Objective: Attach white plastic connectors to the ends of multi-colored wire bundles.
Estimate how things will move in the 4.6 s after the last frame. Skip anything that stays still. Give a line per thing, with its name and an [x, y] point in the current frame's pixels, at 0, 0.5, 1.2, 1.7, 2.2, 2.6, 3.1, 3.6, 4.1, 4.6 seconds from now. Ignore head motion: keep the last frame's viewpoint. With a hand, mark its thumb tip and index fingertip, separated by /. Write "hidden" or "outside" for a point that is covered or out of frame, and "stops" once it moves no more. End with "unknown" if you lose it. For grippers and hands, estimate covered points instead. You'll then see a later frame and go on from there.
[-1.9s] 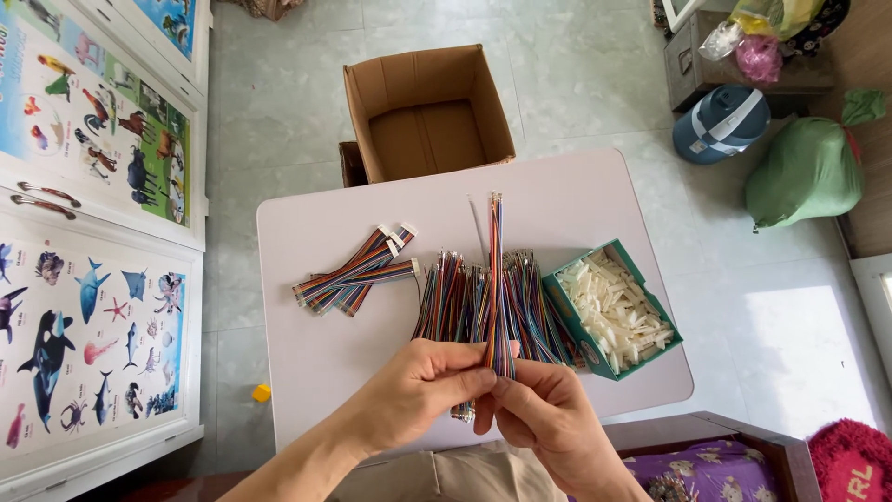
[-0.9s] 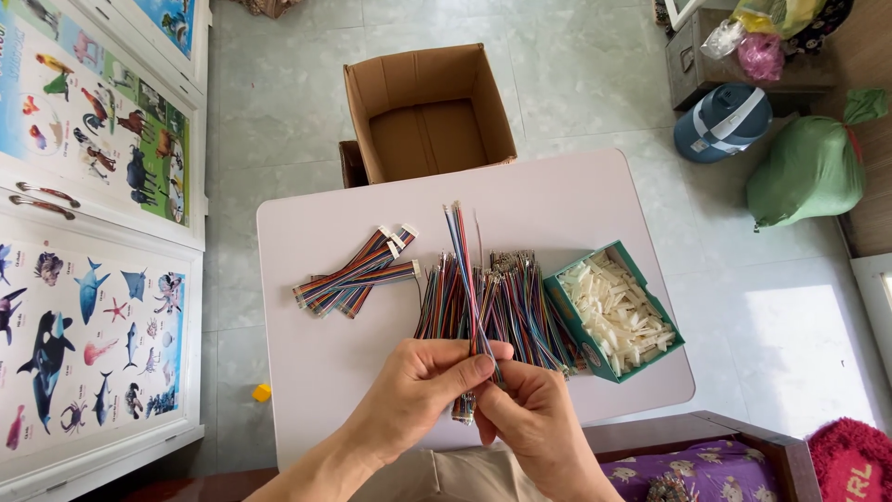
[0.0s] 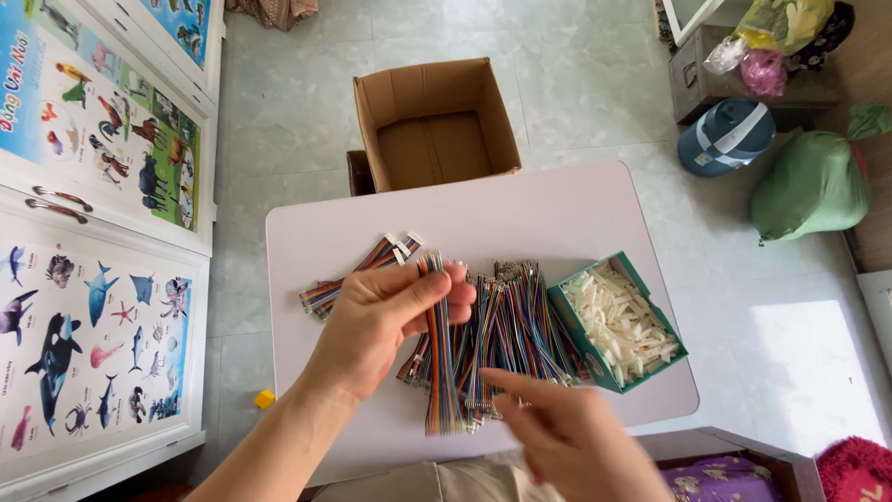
multi-colored wire bundle: [440, 346] [455, 372] [456, 389] [458, 398] [460, 412] [430, 412] [410, 389] [406, 413] [404, 418] [387, 424]
white plastic connector: hidden hidden hidden hidden hidden hidden [504, 355] [475, 352] [465, 368] [480, 389]
left hand: [439, 282]/[461, 276] [467, 323]/[486, 317] [489, 363]/[502, 365] [489, 361]/[503, 366] [487, 368]/[501, 373] [486, 345]/[500, 357] [455, 346]/[469, 354] [455, 383]/[466, 393] [459, 390]/[471, 396] [458, 407]/[453, 423]

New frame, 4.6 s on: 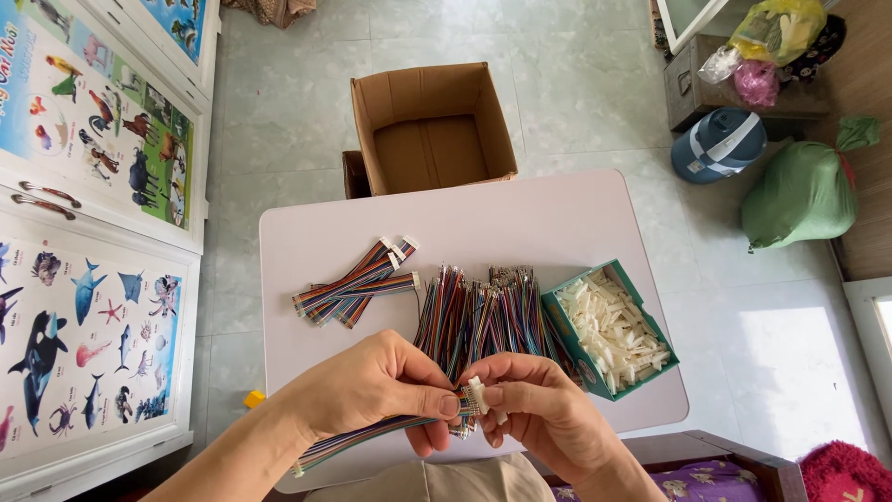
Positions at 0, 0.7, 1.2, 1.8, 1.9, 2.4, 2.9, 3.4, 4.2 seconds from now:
multi-colored wire bundle: [383, 428] [384, 424] [384, 420] [384, 420] [383, 419] [382, 427] [381, 428] [383, 404] [378, 393]
white plastic connector: [477, 395] [475, 389] [475, 390] [473, 389] [472, 385] [468, 378] [463, 388] [473, 367] [458, 371]
left hand: [455, 412]/[449, 428] [460, 406]/[456, 421] [458, 404]/[452, 422] [462, 403]/[451, 419] [462, 399]/[453, 417] [462, 394]/[455, 417] [447, 406]/[440, 432] [445, 394]/[434, 413] [430, 391]/[419, 395]
right hand: [490, 396]/[469, 380] [488, 388]/[469, 377] [487, 388]/[472, 378] [482, 392]/[470, 383] [477, 390]/[468, 380] [477, 383]/[469, 375] [471, 394]/[462, 391] [477, 373]/[472, 364] [463, 374]/[458, 371]

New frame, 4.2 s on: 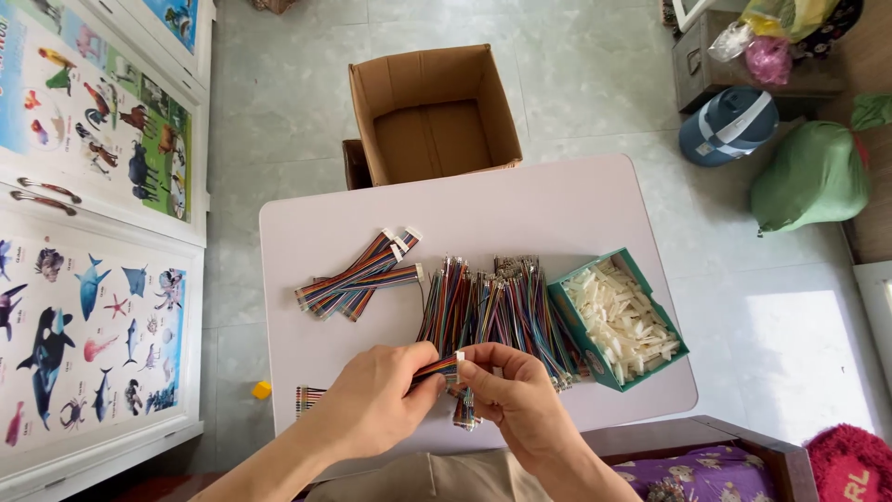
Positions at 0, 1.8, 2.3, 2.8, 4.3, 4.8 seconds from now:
multi-colored wire bundle: [379, 389] [375, 280] stops
multi-colored wire bundle: hidden [516, 320] [505, 308] [478, 317] [453, 401] [466, 417]
white plastic connector: [460, 365] [411, 246] stops
right hand: [465, 368]/[460, 365] [543, 369]/[534, 363] [500, 380]/[495, 383] [481, 385]/[473, 384] [504, 340]/[486, 331] [522, 325]/[497, 348]

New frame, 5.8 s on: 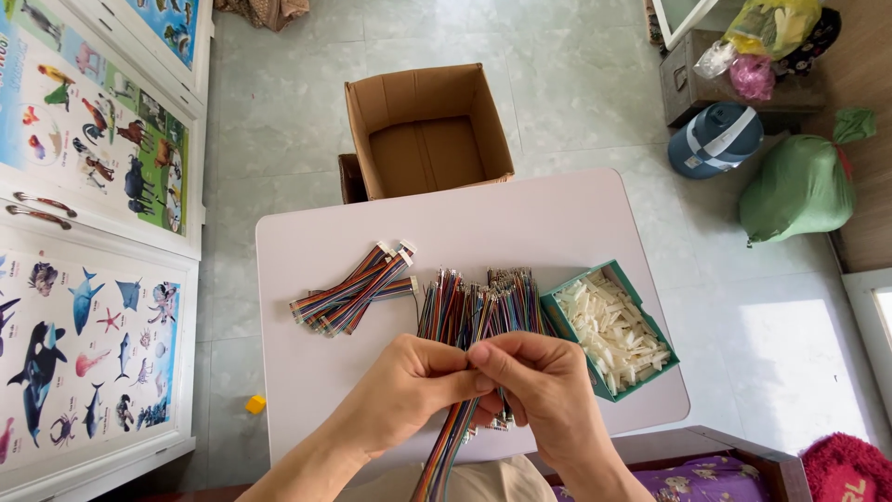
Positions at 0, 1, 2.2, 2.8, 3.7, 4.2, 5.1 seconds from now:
multi-colored wire bundle: [450, 432] [406, 439] [384, 452] [382, 449] [384, 446] [377, 452] [386, 424]
white plastic connector: hidden [465, 386] [477, 412] [474, 405] [473, 410] [464, 420] [473, 384]
left hand: [486, 382]/[497, 392] [462, 407]/[475, 415] [462, 431]/[456, 448] [457, 428]/[453, 443] [457, 429]/[454, 443] [455, 440]/[448, 453] [452, 404]/[440, 424]
right hand: [481, 350]/[473, 361] [488, 395]/[470, 387] [491, 410]/[471, 403] [486, 407]/[466, 400] [478, 412]/[466, 405] [463, 424]/[461, 417] [480, 386]/[470, 383]

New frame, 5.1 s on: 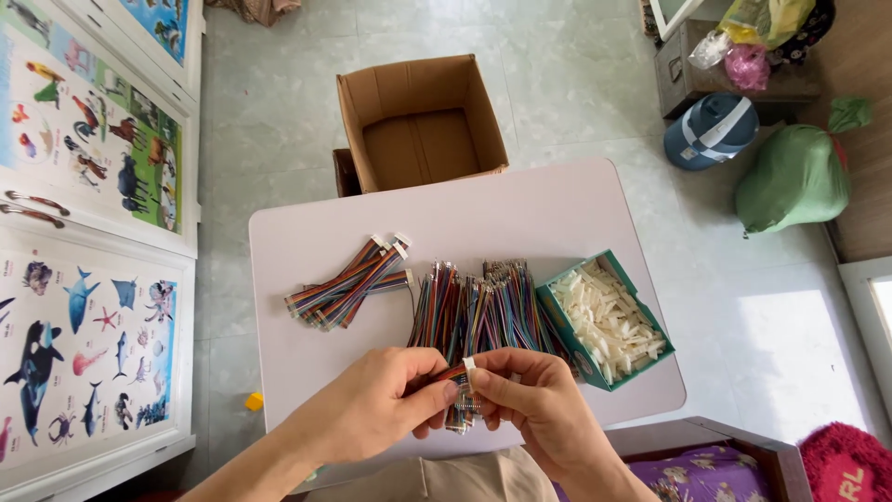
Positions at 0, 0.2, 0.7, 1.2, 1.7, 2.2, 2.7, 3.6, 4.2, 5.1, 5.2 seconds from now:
multi-colored wire bundle: [382, 410] [381, 410] [375, 400] [372, 335] [337, 276] stops
multi-colored wire bundle: hidden hidden hidden [520, 339] [524, 341] [480, 329] [458, 343] [453, 428] [423, 399] [418, 456] [416, 456]
white plastic connector: [470, 370] [466, 375] [456, 371] [431, 313] [380, 245] stops
white plastic connector: hidden hidden hidden hidden hidden hidden hidden hidden [514, 354] [484, 406] [479, 407]
left hand: [451, 394]/[439, 415] [446, 402]/[432, 420] [435, 398]/[426, 416] [388, 348]/[388, 361] [424, 322]/[427, 306] [500, 381]/[521, 366] [465, 318]/[483, 323] [490, 380]/[506, 381] [467, 348]/[487, 355] [481, 446]/[484, 457] [480, 446]/[483, 457]
right hand: [479, 377]/[470, 375] [479, 382]/[469, 374] [464, 379]/[454, 376] [534, 329]/[521, 318] [541, 370]/[555, 385] [502, 392]/[486, 398] [476, 419]/[479, 433] [503, 335]/[483, 357] [530, 338]/[499, 299] [492, 412]/[486, 402] [491, 408]/[473, 404]

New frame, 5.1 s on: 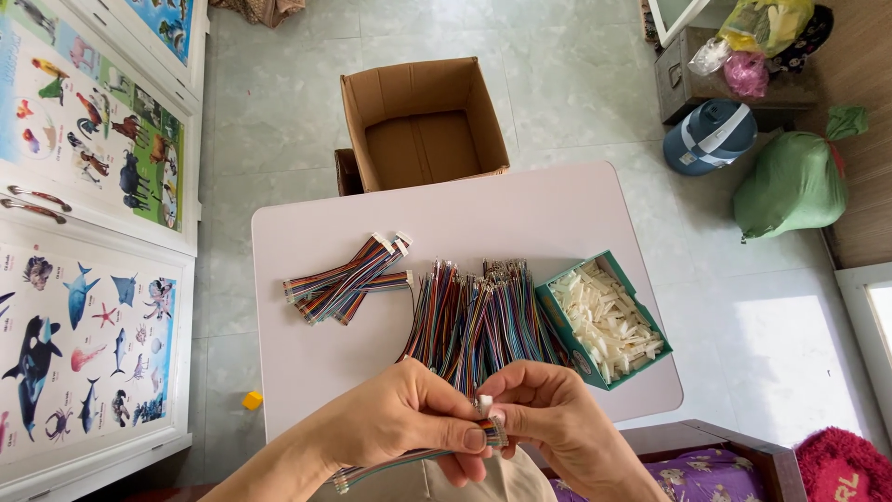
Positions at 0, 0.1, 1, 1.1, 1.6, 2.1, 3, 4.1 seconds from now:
multi-colored wire bundle: [418, 453] [416, 453] [387, 441] [387, 438] [388, 441] [389, 444] [383, 443] [385, 417]
left hand: [481, 443]/[484, 455] [480, 443]/[483, 454] [466, 428]/[463, 443] [469, 425]/[462, 441] [468, 427]/[462, 440] [473, 432]/[464, 443] [462, 421]/[464, 440] [453, 414]/[436, 432]
right hand: [492, 411]/[486, 400] [491, 407]/[473, 403] [498, 408]/[471, 389] [497, 398]/[474, 384] [494, 408]/[472, 391] [489, 410]/[472, 394] [479, 411]/[472, 401] [478, 399]/[469, 383]

